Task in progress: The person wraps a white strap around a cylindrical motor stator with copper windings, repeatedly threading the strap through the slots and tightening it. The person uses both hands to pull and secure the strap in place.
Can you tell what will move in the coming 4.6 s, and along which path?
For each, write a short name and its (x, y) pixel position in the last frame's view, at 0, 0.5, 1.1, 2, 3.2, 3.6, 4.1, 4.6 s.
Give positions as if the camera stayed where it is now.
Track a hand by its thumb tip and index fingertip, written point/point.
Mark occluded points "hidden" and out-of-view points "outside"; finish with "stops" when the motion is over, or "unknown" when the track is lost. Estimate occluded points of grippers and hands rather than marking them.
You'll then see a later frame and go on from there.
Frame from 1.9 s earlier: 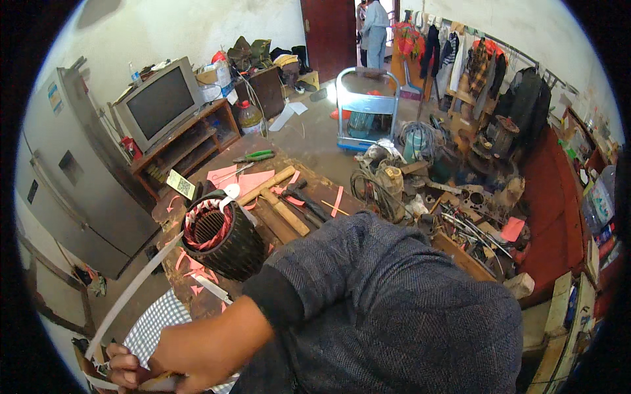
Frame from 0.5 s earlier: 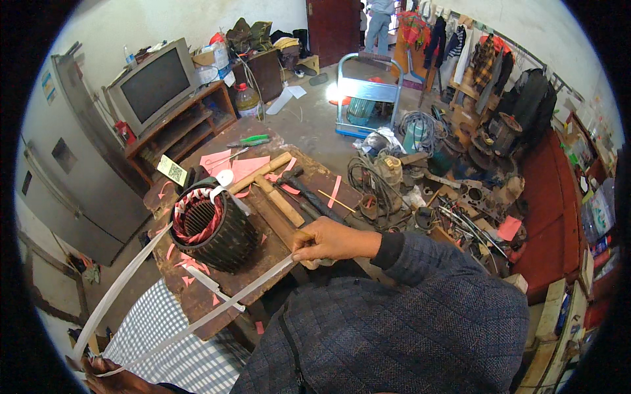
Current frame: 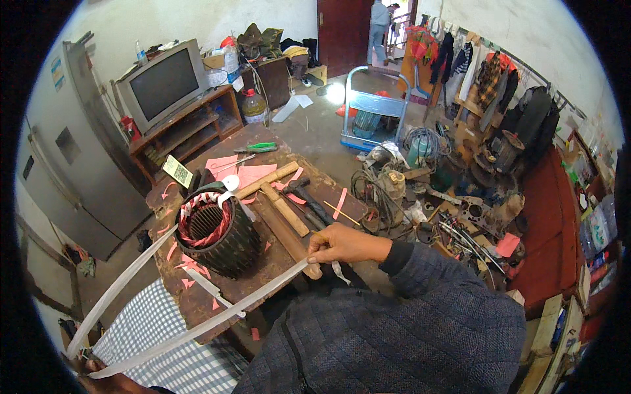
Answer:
white cloth strap: (77, 357) (78, 359) (87, 353) (131, 358) (182, 280) (181, 279) (177, 273) (214, 272)
thin bamboo lacing stick: hidden hidden hidden hidden (309, 220) (301, 209) (297, 207) (264, 167)
right hand: (312, 262)/(315, 257) (320, 267)/(321, 263) (324, 261)/(322, 257) (294, 278)/(291, 270) (265, 258)/(238, 255) (255, 258)/(234, 254) (243, 261)/(228, 255) (211, 225)/(199, 222)

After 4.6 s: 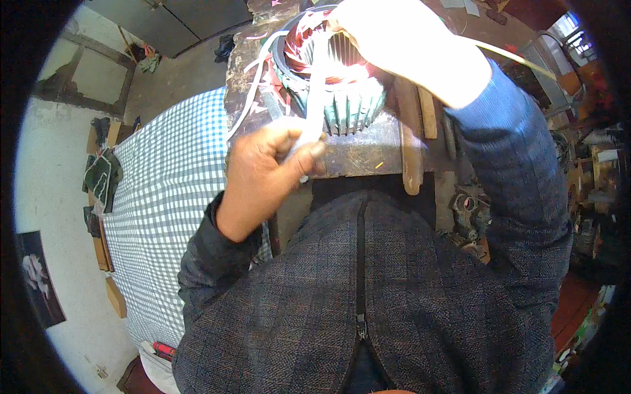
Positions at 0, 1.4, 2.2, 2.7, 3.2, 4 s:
white cloth strap: (312, 126) (215, 211) (249, 240) (309, 167) (268, 189) (377, 161)
thin bamboo lacing stick: (498, 50) (475, 35) (471, 59) (491, 25) (286, 13) hidden
left hand: (314, 149)/(316, 138) (212, 205)/(222, 195) (256, 238)/(264, 193) (199, 86)/(220, 57) (225, 62)/(239, 56) (378, 229)/(399, 201)
right hand: (354, 57)/(333, 42) (316, 53)/(317, 53) (305, 60)/(297, 62) (331, 31)/(318, 18) outside (292, 10)/(295, 10)

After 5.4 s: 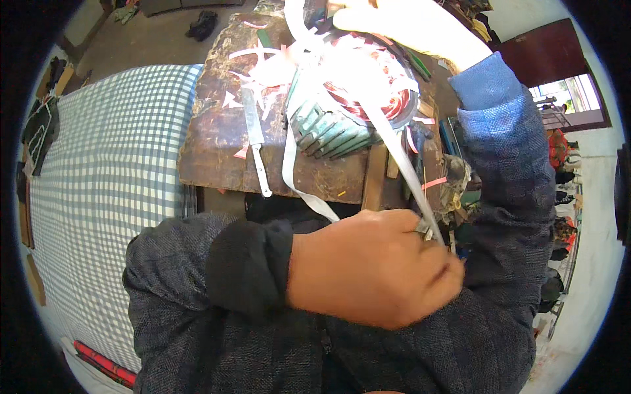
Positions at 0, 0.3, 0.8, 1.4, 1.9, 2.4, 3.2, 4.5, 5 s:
white cloth strap: (422, 202) (467, 208) (303, 169) (316, 169) (309, 171) (102, 41) (229, 126) (439, 266) (331, 145)
left hand: (418, 284)/(438, 263) (460, 307)/(491, 271) (338, 49)/(338, 18) (315, 43)/(309, 39) (282, 44)/(267, 47) unknown
right hand: (347, 11)/(342, 3) (363, 70)/(355, 65) unknown

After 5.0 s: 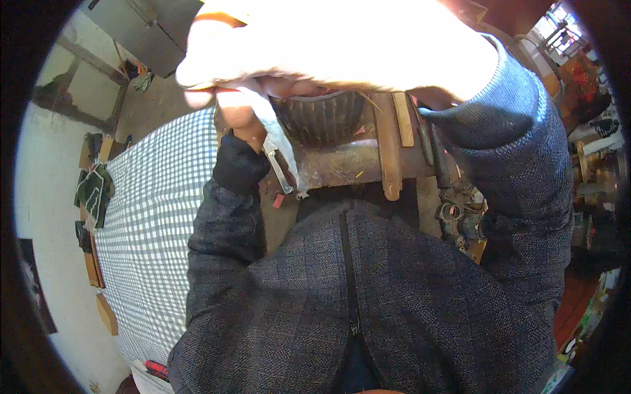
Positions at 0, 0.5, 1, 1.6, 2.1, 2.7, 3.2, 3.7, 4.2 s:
white cloth strap: (271, 128) (250, 86) (260, 110) (259, 61) (246, 35) (440, 150) (391, 145) (217, 63) (124, 89)
motor stator with copper windings: (317, 110) (317, 110) (307, 95) (320, 83) (317, 87) (315, 82) stops
thin bamboo lacing stick: hidden (262, 20) hidden hidden hidden hidden (452, 152) (451, 187) (480, 177)
left hand: (235, 79)/(251, 57) (219, 56)/(230, 72) (239, 75)/(251, 92) (265, 72)/(276, 78) (235, 38)/(255, 45) (416, 147)/(420, 129) (335, 151)/(343, 128) (112, 37)/(137, 16) unknown
right hand: (249, 93)/(230, 104) (277, 21)/(287, 25) (274, 22)/(285, 26) (313, 19)/(304, 30) (354, 32)/(347, 35) (344, 48)/(330, 48) (419, 178)/(405, 189) (421, 215)/(407, 222) (440, 202)/(434, 201)

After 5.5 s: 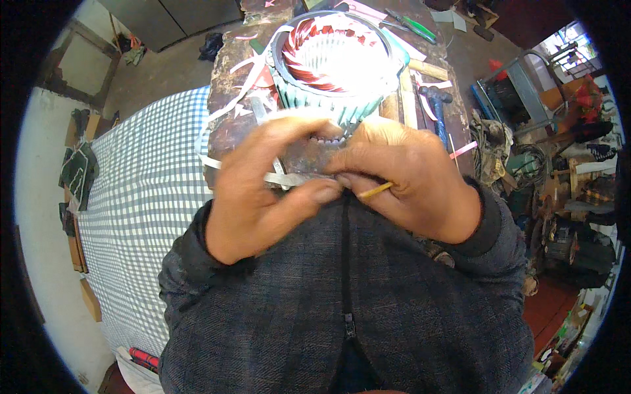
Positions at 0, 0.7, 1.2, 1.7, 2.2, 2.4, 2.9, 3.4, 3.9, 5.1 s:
white cloth strap: (209, 160) (224, 123) (222, 117) (351, 152) (358, 163) (372, 148) (374, 131) (363, 141) (374, 136) (341, 127)
thin bamboo lacing stick: (376, 190) (493, 117) (503, 139) (477, 59) (467, 77) (474, 80) (483, 85) (492, 70) (473, 70) (474, 75)
left hand: (316, 175)/(315, 120) (320, 142)/(329, 153) (310, 123)/(316, 123) (346, 190)/(346, 167) (347, 193)/(351, 166) (354, 174)/(361, 145) (351, 155)/(358, 127) (352, 165)/(359, 135) (358, 160)/(367, 132) (344, 138)/(333, 133)
right hand: (355, 174)/(342, 161) (373, 125)/(364, 90) (370, 128)/(345, 97) (322, 52)/(319, 55) (321, 45)/(320, 40) (323, 41)/(321, 36) (324, 40)/(318, 34) (341, 21)/(315, 29) (333, 30)/(307, 39) (329, 38)/(304, 40)

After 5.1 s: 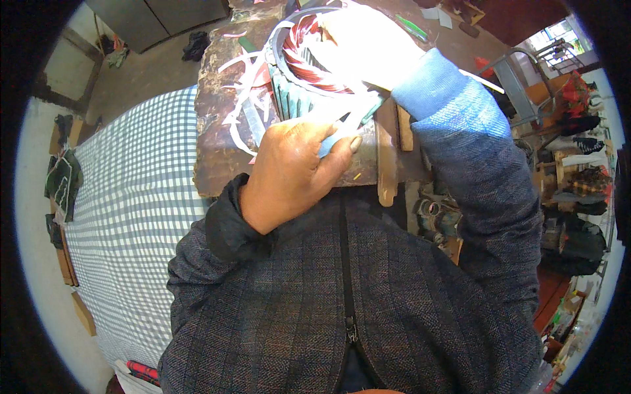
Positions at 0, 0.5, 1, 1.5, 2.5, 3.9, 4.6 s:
white cloth strap: (345, 130) (315, 112) (321, 107) (315, 115) (324, 115) (262, 149) (262, 145)
thin bamboo lacing stick: (478, 80) (504, 93) (476, 76) (415, 39) (274, 4) hidden outside
left hand: (351, 142)/(338, 136) (331, 121)/(330, 104) (332, 123)/(334, 105) (333, 114)/(329, 94) (312, 140)/(304, 99) (214, 33)/(217, 18) (274, 178)/(269, 173)
right hand: (333, 36)/(305, 37) (331, 46)/(326, 35) (327, 53)/(319, 27) (315, 48)/(314, 28) (315, 23)/(293, 11) (346, 14)/(331, 6) (317, 72)/(291, 69)

